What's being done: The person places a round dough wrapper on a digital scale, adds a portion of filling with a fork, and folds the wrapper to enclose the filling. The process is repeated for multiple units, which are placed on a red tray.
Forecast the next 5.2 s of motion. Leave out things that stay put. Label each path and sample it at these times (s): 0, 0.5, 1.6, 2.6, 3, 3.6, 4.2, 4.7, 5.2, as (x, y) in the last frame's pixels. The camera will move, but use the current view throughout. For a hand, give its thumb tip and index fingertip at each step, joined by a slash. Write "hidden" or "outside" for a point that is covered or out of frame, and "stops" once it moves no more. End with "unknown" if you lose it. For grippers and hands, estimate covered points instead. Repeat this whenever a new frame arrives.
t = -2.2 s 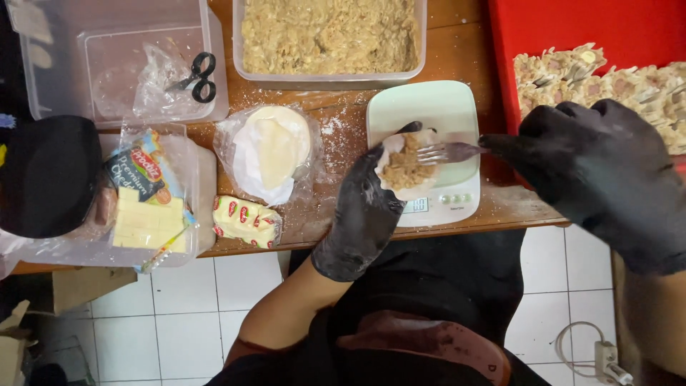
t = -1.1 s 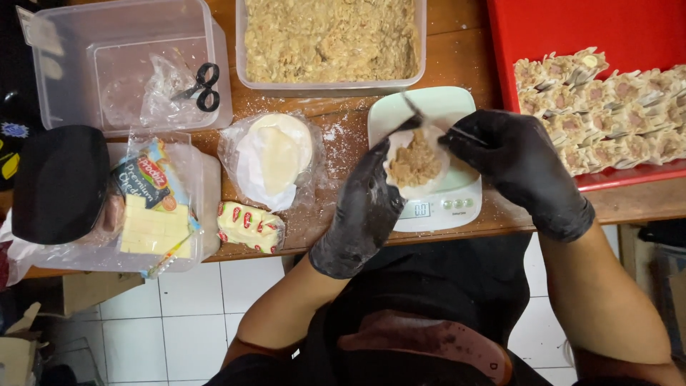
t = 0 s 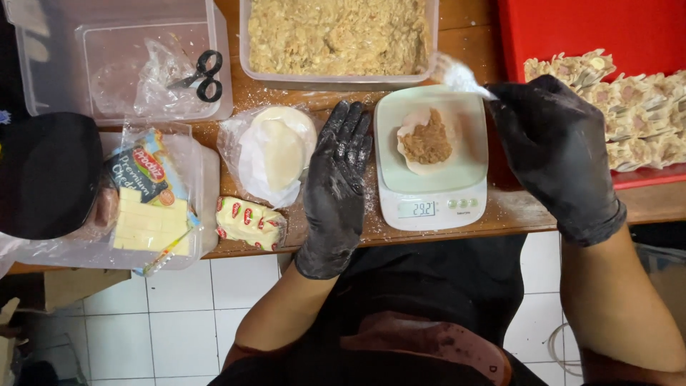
metal fork: (488, 94) (396, 46) (413, 58) stops
dough wrapper with filling (dumpling): (427, 143) (427, 143) (422, 137) (403, 176) (413, 181) (414, 196) (411, 187) (422, 191) (429, 195)
left hand: (328, 144)/(339, 111) (336, 152)/(346, 120) (321, 166)/(336, 132) (356, 143)/(392, 124) (373, 147)/(408, 134) (379, 146)/(420, 136) (381, 150)/(421, 139) (395, 152)/(432, 143) (407, 153)/(444, 143)
right hand: (496, 103)/(488, 92) (400, 40)/(405, 48) (456, 119)/(458, 121) (421, 181)/(429, 162) (443, 174)/(447, 165) (434, 183)/(440, 173) (441, 179)/(444, 171) (438, 187)/(440, 176) (439, 186)/(446, 172)

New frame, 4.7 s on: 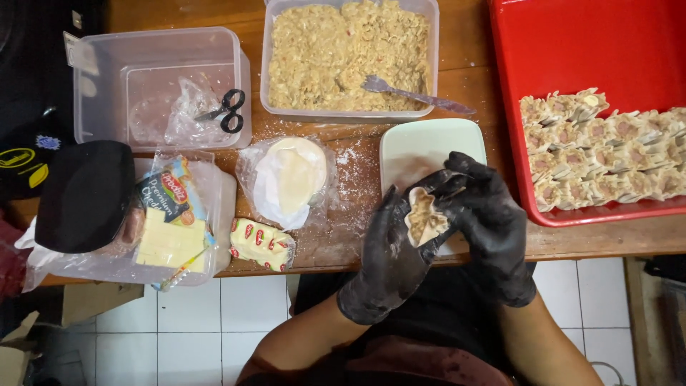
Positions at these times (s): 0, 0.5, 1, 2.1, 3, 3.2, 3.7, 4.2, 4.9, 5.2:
dough wrapper with filling (dumpling): (424, 218) (431, 221) (433, 217) (435, 233) (433, 223) (433, 226) (453, 231) (480, 223) (386, 168) (383, 184)
left hand: (399, 180)/(433, 173) (410, 182)/(445, 173) (410, 180)/(445, 174) (421, 186)/(456, 181) (414, 182)/(444, 173) (413, 186)/(438, 180) (404, 188)/(454, 177) (450, 230)/(457, 216) (421, 177)/(403, 158) (414, 173)/(388, 170)
right hand: (439, 214)/(441, 203) (441, 214)/(447, 200) (449, 213)/(451, 206) (444, 218)/(448, 208) (448, 217)/(448, 208) (446, 219)/(443, 202) (436, 242)/(434, 208) (411, 247)/(431, 190) (430, 126)/(440, 95) (410, 105)/(401, 99)

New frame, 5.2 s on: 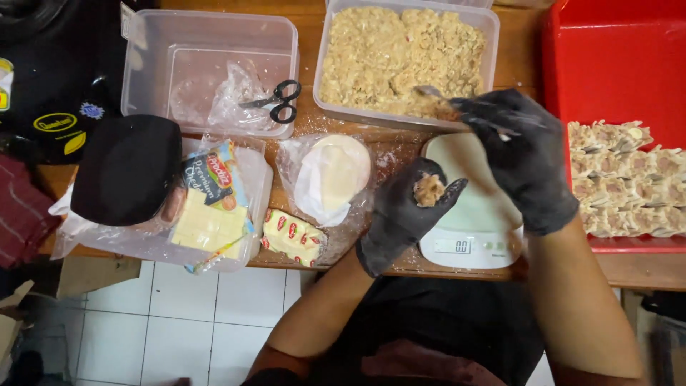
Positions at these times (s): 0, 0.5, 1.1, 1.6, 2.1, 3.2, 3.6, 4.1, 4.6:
metal fork: (467, 110) (530, 155) (522, 179) (573, 183) (531, 190) (552, 193) (559, 189) (551, 191) (550, 201)
dough wrapper with filling (dumpling): (429, 190) (428, 201) (443, 216) (444, 217) (445, 229) (439, 208) (439, 209) (440, 212) (437, 221)
left hand: (462, 183)/(437, 177) (461, 198)/(447, 187) (482, 223)/(458, 211) (483, 227)/(462, 206) (480, 229)/(472, 216) (465, 204)/(445, 193) (466, 209)/(455, 190) (465, 216)/(451, 194) (467, 228)/(459, 205)
right hand: (469, 116)/(462, 109) (577, 116)/(562, 138) (559, 142)/(540, 168) (646, 138)/(611, 183) (564, 157)/(545, 185) (593, 166)/(564, 188) (601, 163)/(584, 190) (573, 167)/(553, 184) (600, 160)/(572, 200)

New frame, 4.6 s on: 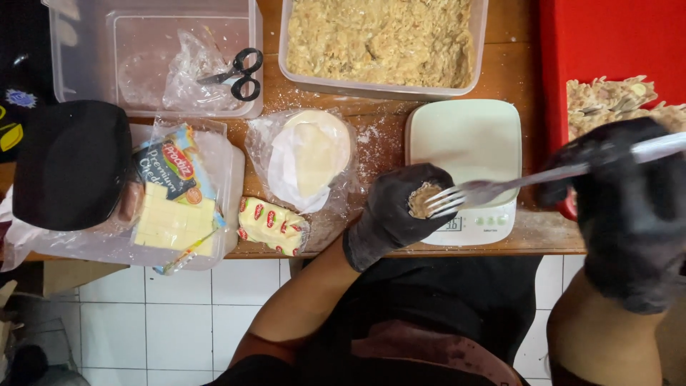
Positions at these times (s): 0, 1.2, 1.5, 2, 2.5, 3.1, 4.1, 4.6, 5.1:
metal fork: (547, 175) (583, 120) (471, 86) (414, 103) stops
dough wrapper with filling (dumpling): (426, 200) (417, 172) (410, 188) (312, 213) (217, 290) (212, 277) (327, 226) (395, 219) (507, 166)
left hand: (458, 207)/(448, 182) (452, 175)/(426, 163) (447, 173)/(423, 168) (343, 210)/(318, 189) (250, 255)/(228, 256) (241, 250)/(225, 250) (344, 255)/(337, 197) (377, 242)/(376, 186) (411, 224)/(419, 185)
right hand: (604, 127)/(571, 173) (616, 100)/(586, 146) (473, 97)/(470, 81) (394, 118)/(390, 64) (235, 204)/(218, 194) (226, 205)/(214, 199) (355, 256)/(320, 189) (394, 229)/(376, 199) (490, 187)/(490, 151)

